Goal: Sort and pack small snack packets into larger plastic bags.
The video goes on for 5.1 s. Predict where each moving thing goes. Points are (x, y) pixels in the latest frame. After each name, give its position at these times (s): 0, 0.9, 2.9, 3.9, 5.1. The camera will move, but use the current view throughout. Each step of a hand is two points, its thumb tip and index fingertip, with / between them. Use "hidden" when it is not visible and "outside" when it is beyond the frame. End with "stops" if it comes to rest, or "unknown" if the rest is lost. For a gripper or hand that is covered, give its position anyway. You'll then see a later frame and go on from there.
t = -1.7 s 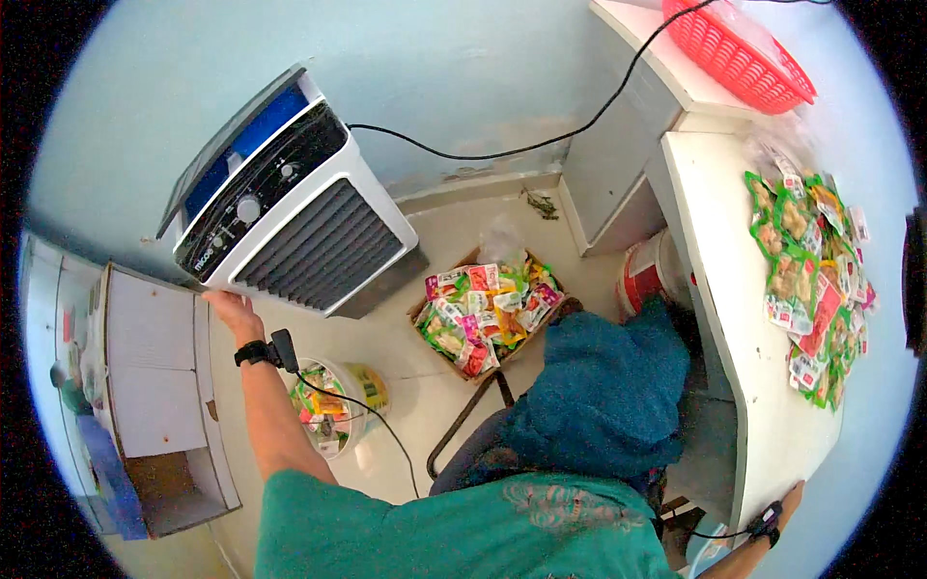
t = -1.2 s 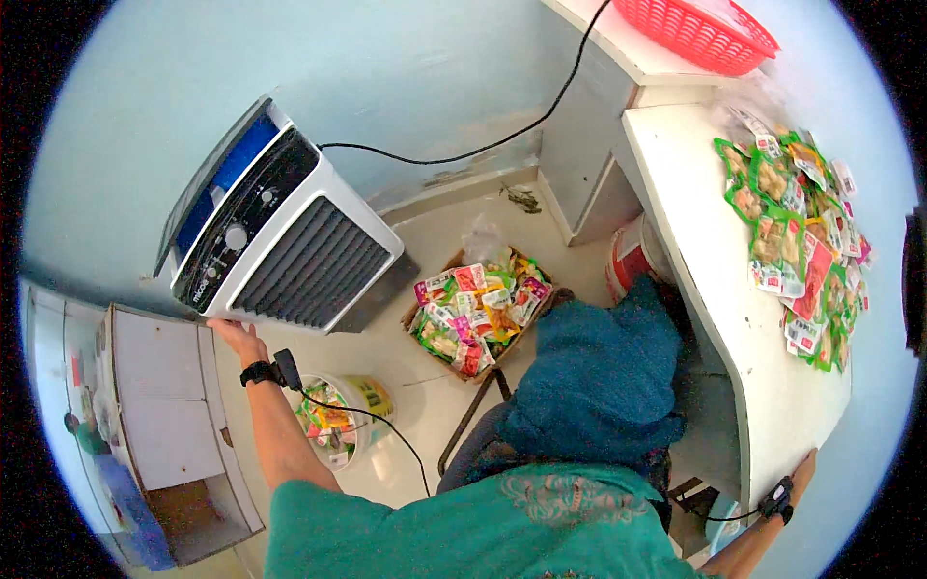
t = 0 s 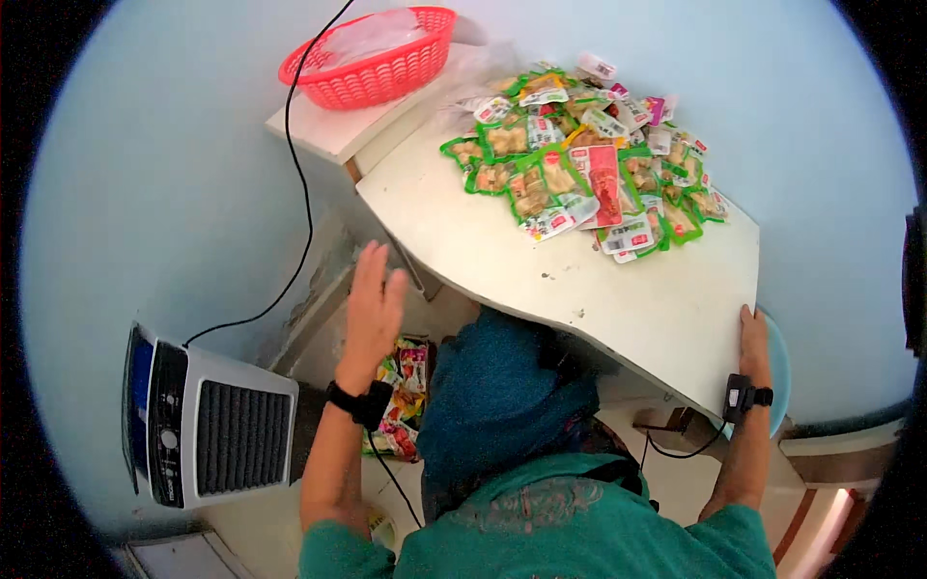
clear zip bag: hidden hidden (586, 79) (600, 245) (576, 258)
left hand: (396, 271)/(381, 249) (105, 287)/(129, 248) (471, 217)/(449, 178) (543, 243)/(568, 249) (501, 245)/(494, 241)
right hand: (744, 306)/(743, 306) (732, 327)/(745, 314) (631, 77)/(628, 65) (643, 219)/(635, 220) (623, 228)/(620, 237)

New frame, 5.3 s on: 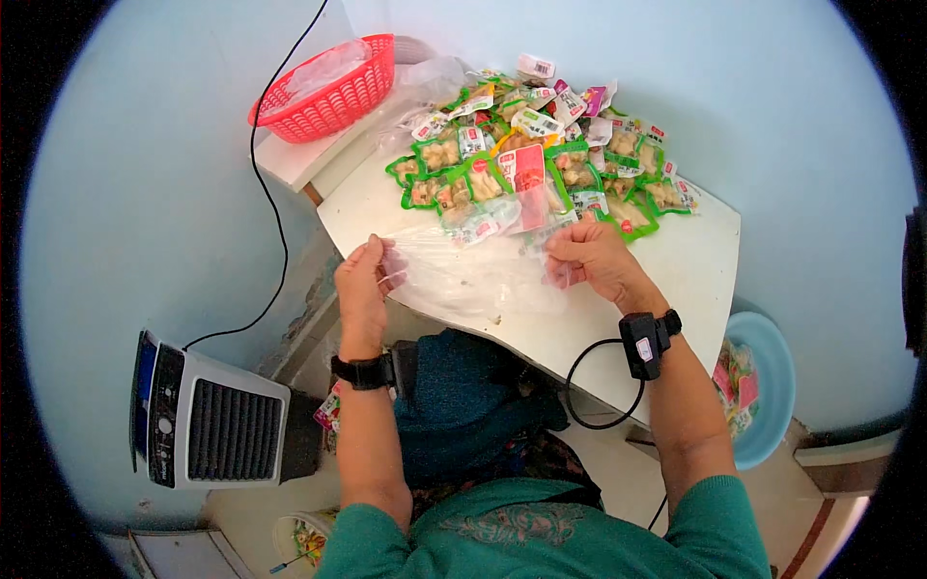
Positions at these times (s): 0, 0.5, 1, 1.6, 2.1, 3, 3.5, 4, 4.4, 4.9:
clear zip bag: (475, 263) (460, 257) (457, 261) (458, 262) (457, 264) (457, 253) (453, 254) (449, 246) (439, 253) (441, 252)
green packet of pale strips: (559, 198) (559, 198) (559, 198) (559, 198) (559, 198) (559, 198) (559, 198) (559, 198) (553, 216) (611, 197)
left hand: (374, 235)/(391, 243) (377, 210)/(387, 222) (387, 246)/(377, 238) (384, 263)/(380, 260) (380, 268)/(378, 275) (523, 282)/(506, 274) (514, 288)/(501, 273) (469, 253)/(463, 253) (483, 255)/(479, 257) (486, 255)/(480, 258)
right hand: (551, 241)/(549, 251) (534, 253)/(529, 260) (528, 258)/(526, 263) (531, 254)/(528, 260) (531, 255)/(529, 261) (524, 259)/(521, 264) (523, 261)/(520, 262) (549, 236)/(553, 235) (574, 231)/(584, 231) (649, 180)/(645, 179)

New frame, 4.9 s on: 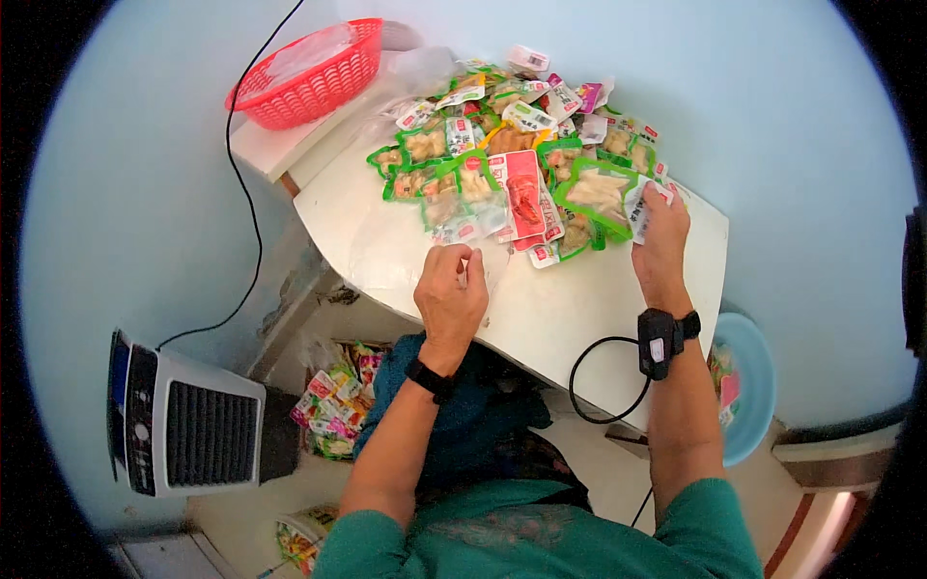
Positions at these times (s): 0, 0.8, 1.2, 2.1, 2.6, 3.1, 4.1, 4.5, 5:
green packet of pale strips: (608, 198) (438, 259) (428, 260) (424, 263) (424, 264) (419, 266) (416, 268) (424, 272) (420, 274)
green packet of round pieces: (569, 236) (569, 236) (569, 236) (576, 240) (585, 259) (603, 236) (463, 229) (460, 236) (458, 236)
green packet of brownish chunks: (562, 161) (562, 161) (562, 161) (562, 161) (562, 161) (562, 161) (562, 161) (562, 161) (574, 211)
left hand: (475, 253)/(469, 255) (497, 260)/(493, 256) (501, 262)/(498, 254) (493, 260)/(490, 257) (493, 258)/(490, 256) (494, 259)/(494, 257) (509, 267)/(507, 264) stops
right hand: (646, 182)/(642, 181) (500, 266)/(489, 232) (502, 268)/(499, 248) (588, 232)/(593, 204) (583, 282)/(593, 252) (608, 241)/(612, 243) (504, 255)/(491, 239) (502, 253)/(493, 256) (558, 252)/(570, 214)

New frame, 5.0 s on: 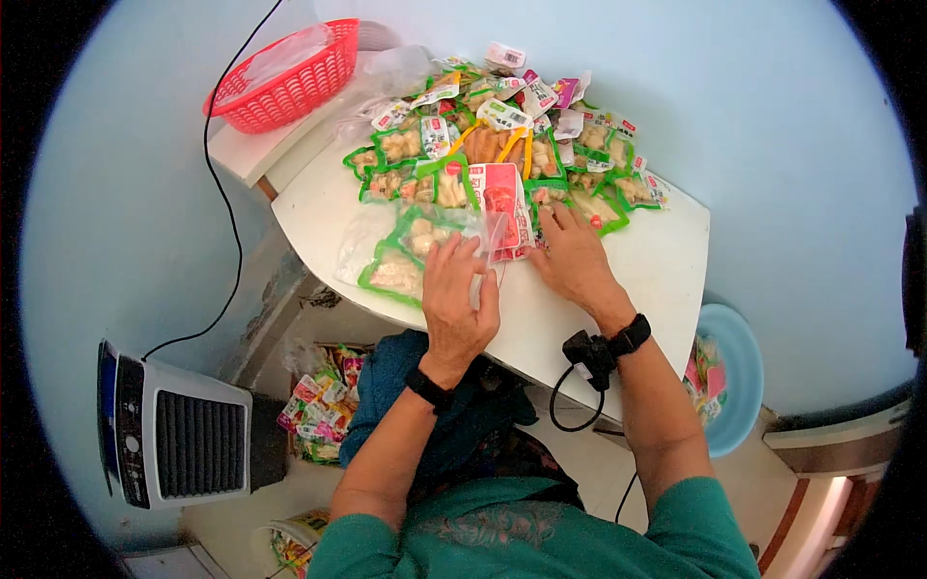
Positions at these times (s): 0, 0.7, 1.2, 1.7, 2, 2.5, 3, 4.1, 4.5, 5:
clear zip bag: (413, 250) (423, 252) (415, 257) (411, 257) (421, 254) (420, 258) (420, 261) (424, 261) (425, 262) (431, 267)
green packet of pale strips: (395, 275) (399, 275) (395, 277) (372, 279) (368, 278) hidden hidden hidden hidden hidden
green packet of brownish chunks: (549, 207) (559, 253) (524, 308) (381, 283) (367, 292) (375, 294) (371, 298) (366, 295) (366, 301) (400, 300)
red and white snack packet: (500, 204) (500, 204) (500, 204) (500, 204) (500, 204) (500, 204) (521, 209) (441, 244) stops
left hand: (487, 272)/(484, 265) (487, 299)/(484, 283) (479, 294)/(476, 284) (477, 293)/(474, 284) (477, 295)/(476, 285) (470, 294)/(470, 287) (472, 301)/(471, 290) (472, 297)/(476, 276) (478, 311)/(474, 286) (483, 355)/(496, 327)
right hand: (535, 249)/(547, 211) (579, 285)/(569, 236) (560, 289)/(554, 281) (460, 273)/(445, 263) (470, 281)/(460, 282) (534, 225)/(532, 237) (563, 204)/(561, 213) (479, 247)/(464, 231) (509, 245)/(508, 237) (515, 247)/(514, 239)

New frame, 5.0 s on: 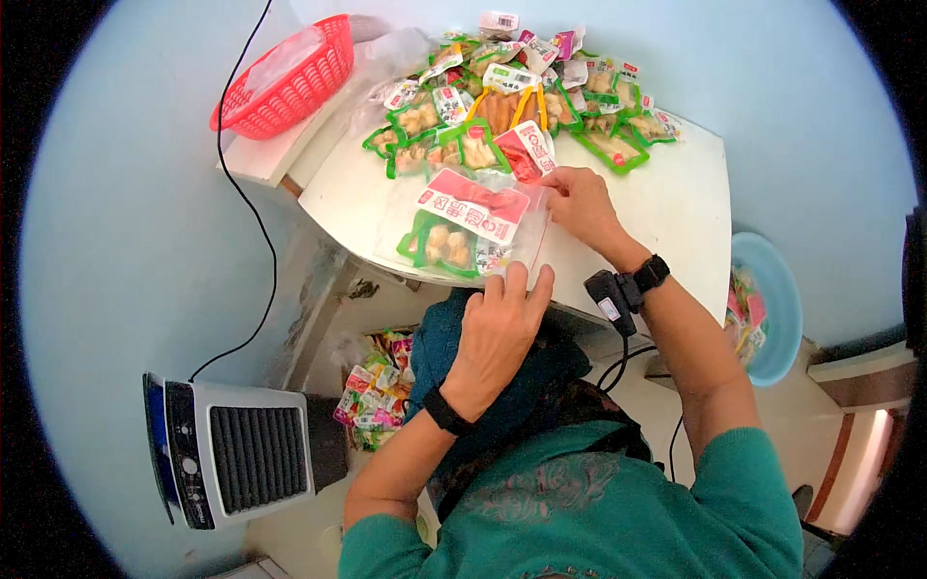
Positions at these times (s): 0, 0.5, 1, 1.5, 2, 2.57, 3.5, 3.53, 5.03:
clear zip bag: (468, 227) (475, 225) (440, 330) (435, 359) (430, 374) (405, 374) (434, 373) (435, 372) (419, 376)
green packet of brownish chunks: (452, 248) (448, 248) (446, 315) (444, 400) hidden hidden hidden hidden hidden
red and white snack packet: (474, 206) (483, 217) (460, 286) (433, 366) (431, 380) hidden hidden hidden hidden
left hand: (533, 302)/(542, 271) (488, 306)/(488, 298) (348, 352)/(338, 346) (356, 355)/(345, 335) (341, 386)/(310, 352) (332, 394)/(314, 373) (410, 366)/(399, 346) (413, 367)/(400, 343) (391, 374)/(369, 356)
right hand: (545, 197)/(543, 189) (560, 206)/(541, 196) (544, 289)/(536, 272) (491, 288)/(494, 292) (492, 312)/(501, 316) (471, 339)/(480, 335) (455, 355)/(456, 341) (454, 354)/(456, 341) (444, 351)/(448, 344)

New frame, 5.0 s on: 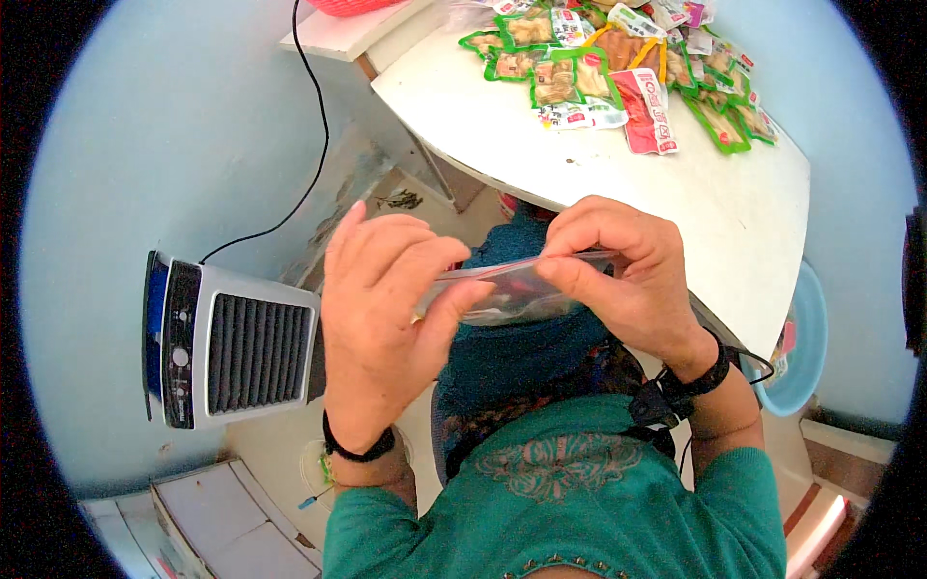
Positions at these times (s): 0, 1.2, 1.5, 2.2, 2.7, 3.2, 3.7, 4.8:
clear zip bag: (510, 292) (528, 293) (522, 296) (480, 298) (520, 306) (507, 303) (496, 310) (521, 322)
left hand: (471, 283)/(455, 254) (491, 276)/(482, 265) (496, 275)/(490, 268) (354, 288)/(324, 266) (480, 307)/(466, 295) (469, 293)/(452, 288) (490, 271)/(483, 282) (488, 268)/(496, 286)
right hand: (547, 269)/(554, 262) (557, 269)/(566, 259) (538, 280)/(541, 260) (545, 271)/(552, 267) (566, 293)/(570, 282) (534, 343)/(513, 285) (553, 337)/(532, 312) (580, 325)/(578, 315)

